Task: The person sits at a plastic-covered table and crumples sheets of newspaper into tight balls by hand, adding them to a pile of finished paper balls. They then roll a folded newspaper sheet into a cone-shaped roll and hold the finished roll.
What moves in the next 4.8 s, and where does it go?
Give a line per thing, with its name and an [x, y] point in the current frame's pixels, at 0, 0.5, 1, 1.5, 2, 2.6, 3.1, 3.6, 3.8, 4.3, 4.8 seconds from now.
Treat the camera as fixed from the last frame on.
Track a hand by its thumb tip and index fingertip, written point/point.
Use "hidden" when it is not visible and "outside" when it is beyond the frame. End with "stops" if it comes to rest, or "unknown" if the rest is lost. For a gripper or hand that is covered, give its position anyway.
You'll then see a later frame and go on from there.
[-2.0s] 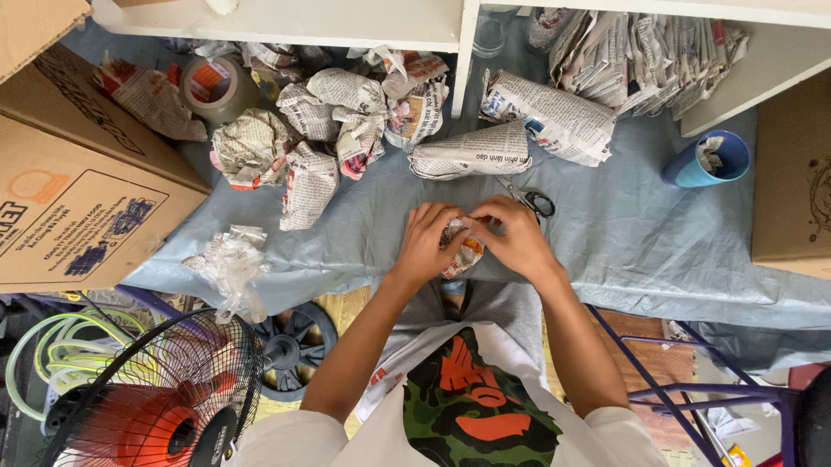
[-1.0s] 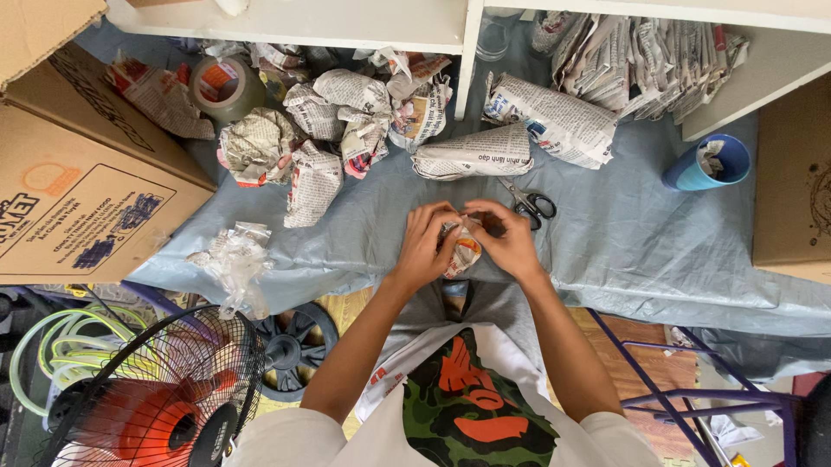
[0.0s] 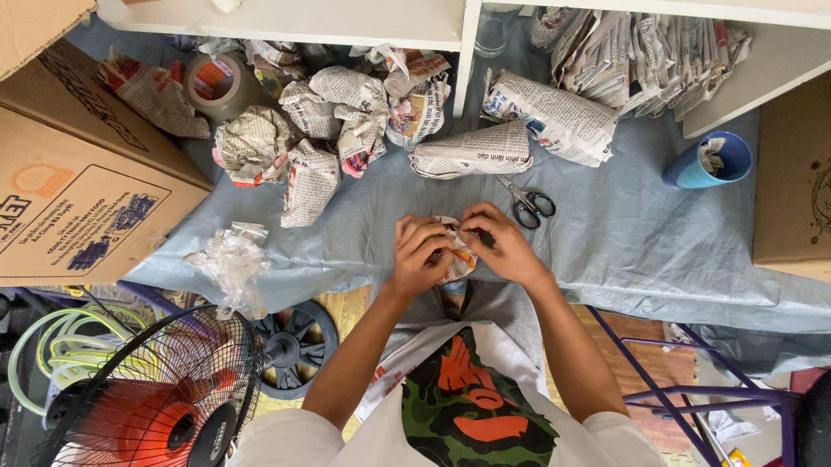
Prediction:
left hand: [449, 245]/[448, 245] [449, 248]/[447, 250] [439, 255]/[450, 248] [438, 258]/[451, 252] [439, 261]/[450, 254] [444, 264]/[451, 258] [445, 261]/[450, 258] [447, 267]/[451, 261] [446, 269]/[449, 261] [450, 271]/[451, 264] [445, 274]/[448, 269]

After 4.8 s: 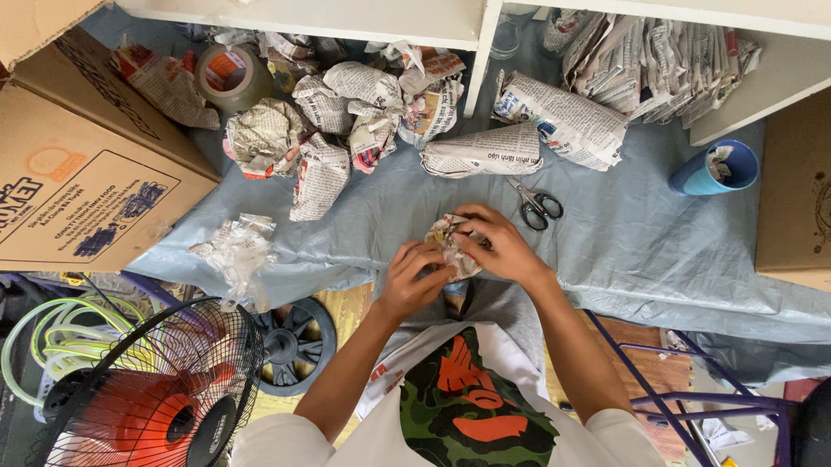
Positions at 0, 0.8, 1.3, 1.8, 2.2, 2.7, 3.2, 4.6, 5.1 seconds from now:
left hand: [449, 273]/[452, 268] [449, 275]/[451, 273] [451, 275]/[450, 274] [449, 276]/[448, 274] [439, 274]/[445, 270] [439, 276]/[443, 272] [438, 277]/[441, 273] [432, 254]/[446, 238] [454, 225]/[456, 208]
right hand: [458, 241]/[459, 232] [440, 240]/[443, 233] [442, 234]/[445, 233] [440, 233]/[442, 229] [454, 233]/[439, 223] [455, 246]/[437, 237] [453, 247]/[442, 237] [449, 236]/[439, 193] [457, 278]/[464, 259]

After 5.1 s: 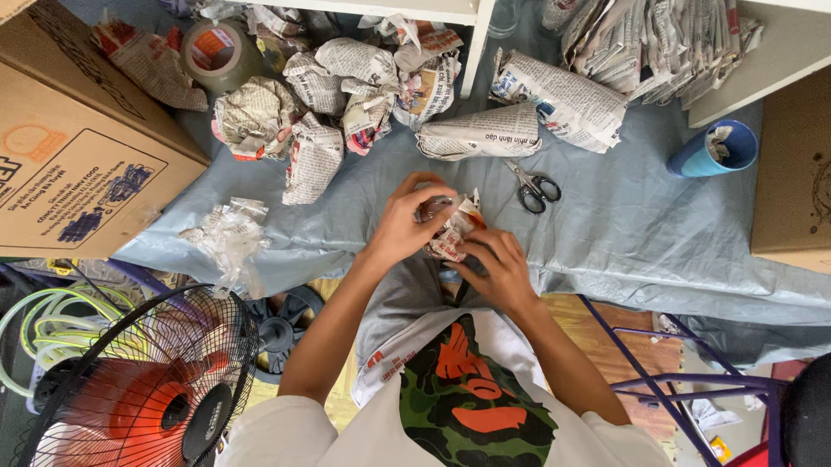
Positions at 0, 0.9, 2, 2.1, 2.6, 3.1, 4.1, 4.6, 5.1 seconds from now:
left hand: [451, 210]/[452, 192] [432, 252]/[428, 241] [439, 259]/[431, 242] [442, 258]/[434, 244] [444, 262]/[437, 250] [441, 256]/[436, 248] [440, 241]/[441, 228] [439, 245]/[439, 233] [433, 245]/[433, 235]
right hand: [454, 263]/[461, 245] [460, 261]/[463, 246] [456, 249]/[461, 242] [456, 248]/[461, 241] [464, 243]/[467, 241] [464, 240]/[467, 229] [455, 240]/[461, 233] [456, 238]/[462, 230] [466, 232]/[472, 224]

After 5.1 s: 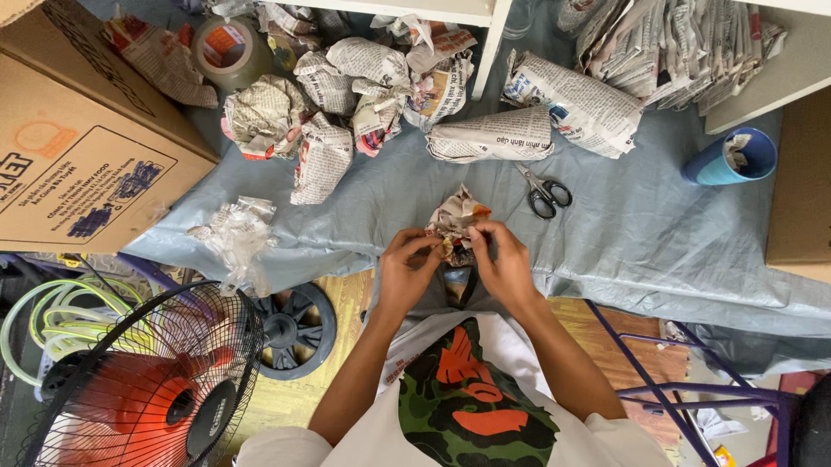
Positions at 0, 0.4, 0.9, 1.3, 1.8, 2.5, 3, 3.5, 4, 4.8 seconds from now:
left hand: [439, 246]/[440, 236] [467, 261]/[457, 243] [472, 254]/[466, 245] [467, 253]/[464, 247] [457, 255]/[449, 252] [469, 262]/[459, 252] [465, 260]/[453, 254] [460, 263]/[448, 255] [458, 258]/[450, 239] [462, 256]/[464, 245]
right hand: [473, 234]/[479, 226] [488, 236]/[486, 233] [481, 243]/[478, 234] [486, 240]/[482, 229] [484, 240]/[480, 231] [476, 242]/[469, 233] [479, 236]/[472, 221] [475, 233]/[470, 218] [470, 264]/[471, 241] [467, 261]/[476, 241]

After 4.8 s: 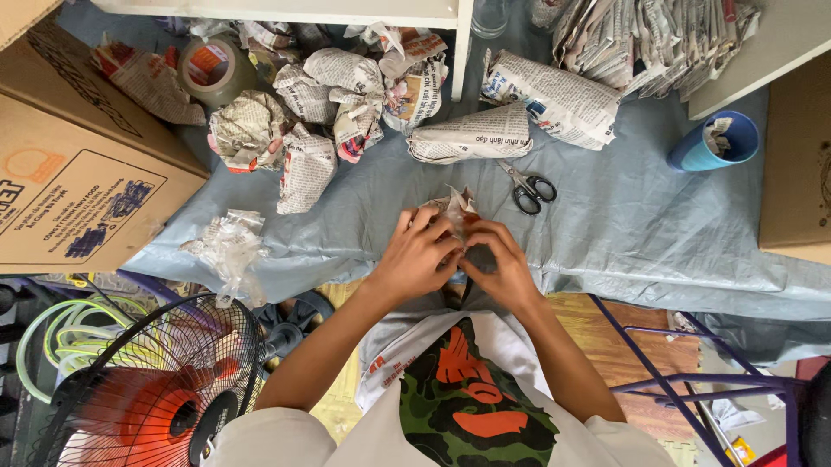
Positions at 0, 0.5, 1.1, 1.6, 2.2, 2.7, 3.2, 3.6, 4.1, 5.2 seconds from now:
strip of clear tape: hidden hidden hidden hidden hidden [452, 207] [449, 197] [449, 200] [447, 196] [407, 189]
left hand: [455, 257]/[456, 246] [459, 248]/[453, 245] [455, 245]/[453, 238] [452, 241]/[449, 234] [450, 239]/[448, 232] [448, 232]/[444, 225] [445, 228]/[442, 216] [443, 222]/[440, 212] [437, 203]/[433, 194] [387, 179]/[408, 183]
right hand: [461, 262]/[469, 241] [455, 261]/[457, 252] [450, 259]/[454, 249] [449, 258]/[452, 251] [446, 258]/[450, 243] [444, 261]/[447, 249] [439, 247]/[446, 241] [443, 249]/[448, 242] [442, 250]/[448, 245] [454, 217]/[470, 200]

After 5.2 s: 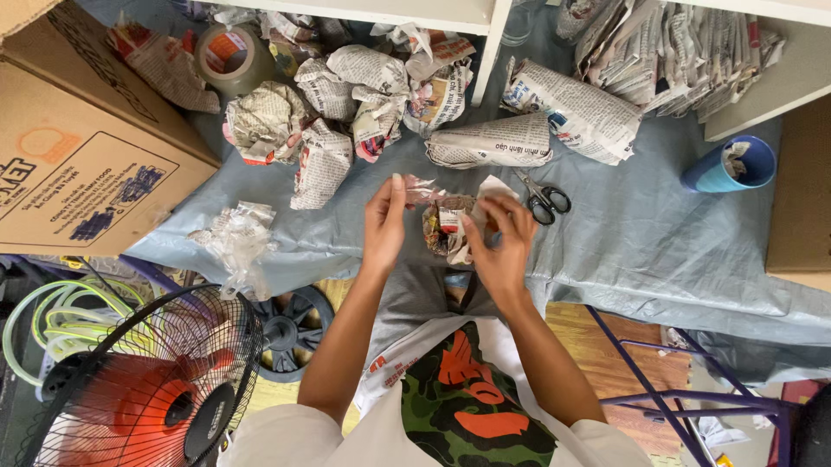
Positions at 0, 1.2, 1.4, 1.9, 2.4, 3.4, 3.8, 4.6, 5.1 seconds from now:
crumpled newspaper sheet with red print: [462, 224] [465, 228] [465, 227] [483, 227] [485, 237] [463, 247] [460, 236] [470, 230] [472, 237]
small white dish: hidden hidden hidden hidden hidden [454, 224] [444, 225] outside hidden
strip of clear tape: [418, 191] [249, 224] [249, 224] hidden hidden hidden hidden hidden hidden
left hand: [399, 179]/[419, 184] [284, 256]/[247, 242] [400, 251]/[388, 230] [449, 239]/[448, 206] [449, 246]/[449, 234] [425, 277]/[414, 212] [431, 256]/[419, 206] [437, 264]/[432, 215] [442, 269]/[435, 222]
right hand: [463, 221]/[479, 205] [455, 281]/[474, 226] [464, 255]/[469, 233] [510, 259]/[522, 254] [497, 303]/[506, 302] [490, 255]/[472, 232] [475, 255]/[462, 240] [425, 49]/[417, 26] outside

